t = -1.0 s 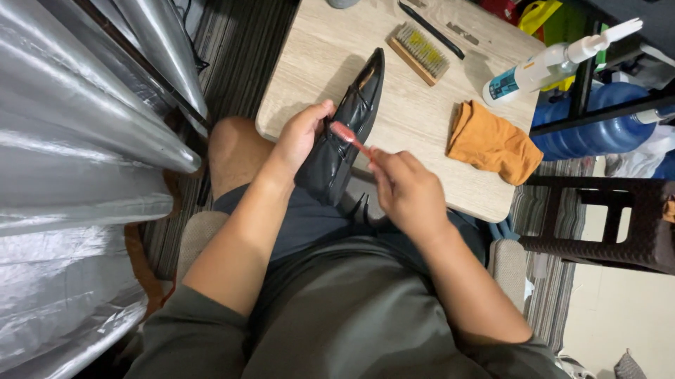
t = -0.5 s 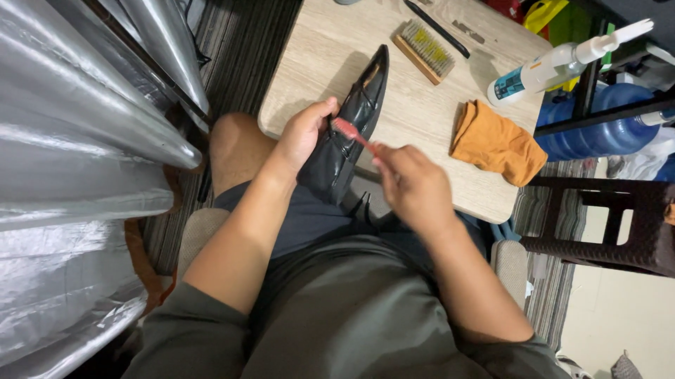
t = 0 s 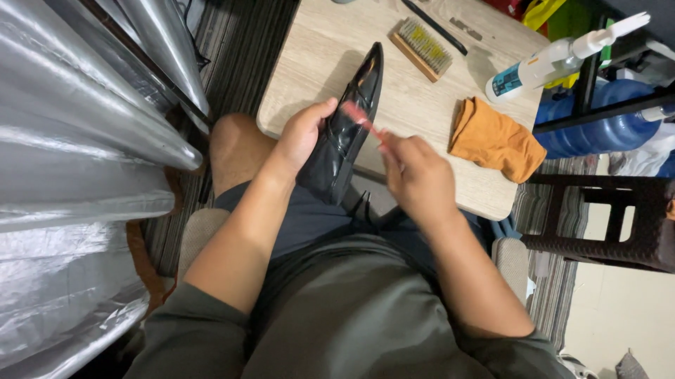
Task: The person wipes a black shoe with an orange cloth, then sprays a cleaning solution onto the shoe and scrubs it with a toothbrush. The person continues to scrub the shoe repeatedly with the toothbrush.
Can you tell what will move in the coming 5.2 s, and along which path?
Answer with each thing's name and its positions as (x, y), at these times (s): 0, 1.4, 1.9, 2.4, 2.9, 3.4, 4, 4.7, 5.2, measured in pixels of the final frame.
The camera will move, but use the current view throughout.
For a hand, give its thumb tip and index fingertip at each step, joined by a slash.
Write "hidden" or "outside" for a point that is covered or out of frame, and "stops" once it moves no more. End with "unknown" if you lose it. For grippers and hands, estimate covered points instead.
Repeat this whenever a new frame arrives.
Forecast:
red toothbrush: (376, 133) (371, 135) (358, 156) (364, 156) (372, 146) (373, 148) (373, 146) (383, 134) (370, 146)
left hand: (330, 103)/(346, 111) (328, 104)/(345, 108) (333, 96)/(341, 117) (331, 99)/(340, 119) (336, 99)/(344, 114) (348, 100)/(348, 116) (349, 99)/(347, 118) (343, 96)/(347, 114) (337, 94)/(346, 119)
right hand: (384, 148)/(384, 140) (375, 151)/(377, 142) (366, 170)/(367, 159) (369, 168)/(369, 159) (377, 161)/(378, 151) (376, 163)/(379, 152) (377, 161)/(379, 150) (388, 147)/(388, 137) (373, 161)/(373, 152)

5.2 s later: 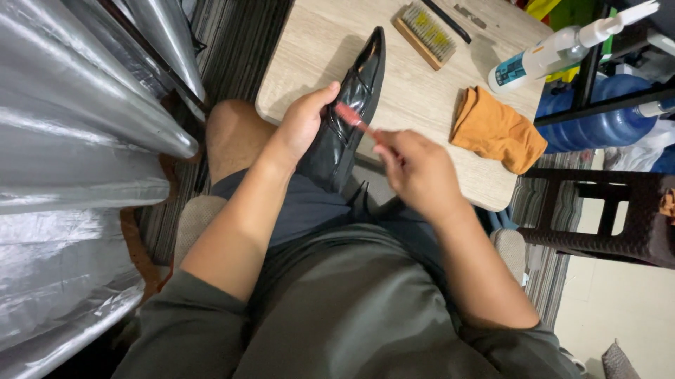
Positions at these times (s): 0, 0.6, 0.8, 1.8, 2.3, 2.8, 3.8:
red toothbrush: (370, 133) (371, 132) (387, 114) (370, 128) (368, 119) (378, 117) (370, 134)
left hand: (337, 78)/(346, 104) (329, 84)/(349, 91) stops
right hand: (373, 148)/(373, 139) (374, 145)/(378, 137) (388, 128)/(393, 121) (372, 141)/(373, 135) (372, 132)/(375, 126) (381, 131)/(386, 127) (369, 150)/(376, 147)

